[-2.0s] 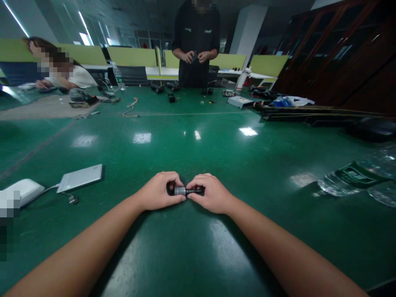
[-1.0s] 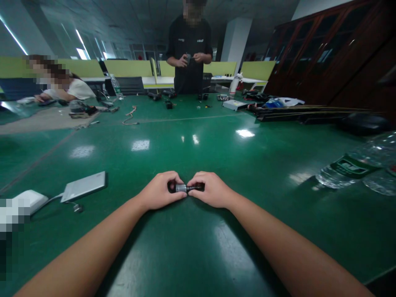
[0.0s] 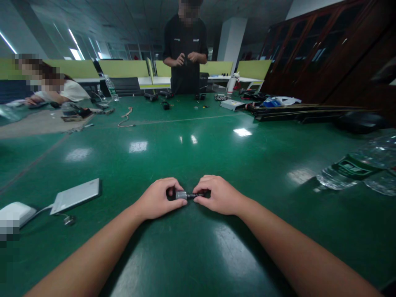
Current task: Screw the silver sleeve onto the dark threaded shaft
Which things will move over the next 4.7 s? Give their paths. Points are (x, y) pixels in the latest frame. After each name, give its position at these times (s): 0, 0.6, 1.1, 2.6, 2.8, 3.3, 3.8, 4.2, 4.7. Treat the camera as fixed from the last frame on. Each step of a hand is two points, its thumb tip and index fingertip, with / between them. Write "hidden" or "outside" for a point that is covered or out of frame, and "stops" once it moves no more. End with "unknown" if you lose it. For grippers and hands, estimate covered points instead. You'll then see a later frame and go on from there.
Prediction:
dark coil spring: (199, 195) (211, 190) (195, 197) (195, 197) (197, 197) (211, 191) (203, 194) (193, 196) (193, 196)
right hand: (196, 199)/(193, 196) (210, 194)/(207, 193) (197, 202)/(186, 191) (195, 202)/(192, 199) (198, 201)/(194, 199) (208, 196)/(206, 194) (200, 200)/(195, 195) (194, 200)/(185, 193) (190, 201)/(188, 197)

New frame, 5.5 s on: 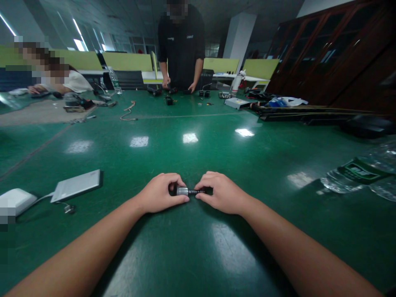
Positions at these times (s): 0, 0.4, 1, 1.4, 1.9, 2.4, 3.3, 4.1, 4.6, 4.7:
dark coil spring: (198, 192) (203, 192) (207, 190) (211, 188) (196, 192) (195, 192) (196, 193) (201, 193) (206, 192) (207, 191)
right hand: (197, 196)/(194, 193) (201, 195)/(198, 193) (204, 195)/(201, 193) (209, 194)/(206, 192) (201, 195)/(193, 188) (197, 197)/(190, 192) (193, 197)/(190, 195) (200, 197)/(196, 195) (204, 196)/(201, 194) (205, 197)/(202, 194)

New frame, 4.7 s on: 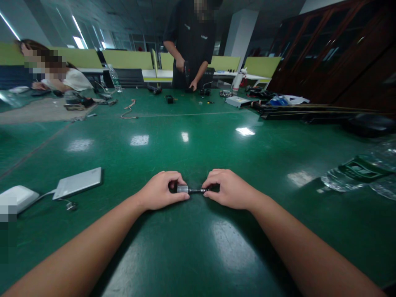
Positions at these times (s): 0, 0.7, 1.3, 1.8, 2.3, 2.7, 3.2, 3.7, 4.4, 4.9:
dark coil spring: (207, 189) (207, 189) (197, 191) (196, 191) (196, 191) (197, 191) (201, 191) (206, 190) (211, 188) (197, 191)
right hand: (206, 194)/(202, 192) (205, 194)/(200, 190) (196, 197)/(192, 191) (193, 195)/(190, 193) (193, 195)/(191, 193) (195, 196)/(192, 194) (200, 196)/(196, 193) (204, 195)/(201, 192) (208, 194)/(204, 191) (204, 193)/(197, 187)

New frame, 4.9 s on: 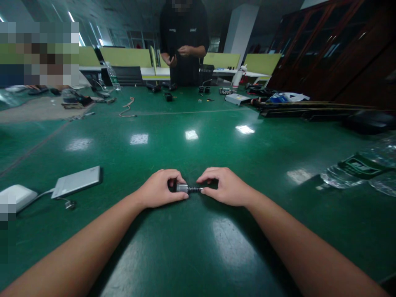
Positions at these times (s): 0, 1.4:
right hand: (203, 190)/(196, 185) (191, 193)/(187, 191)

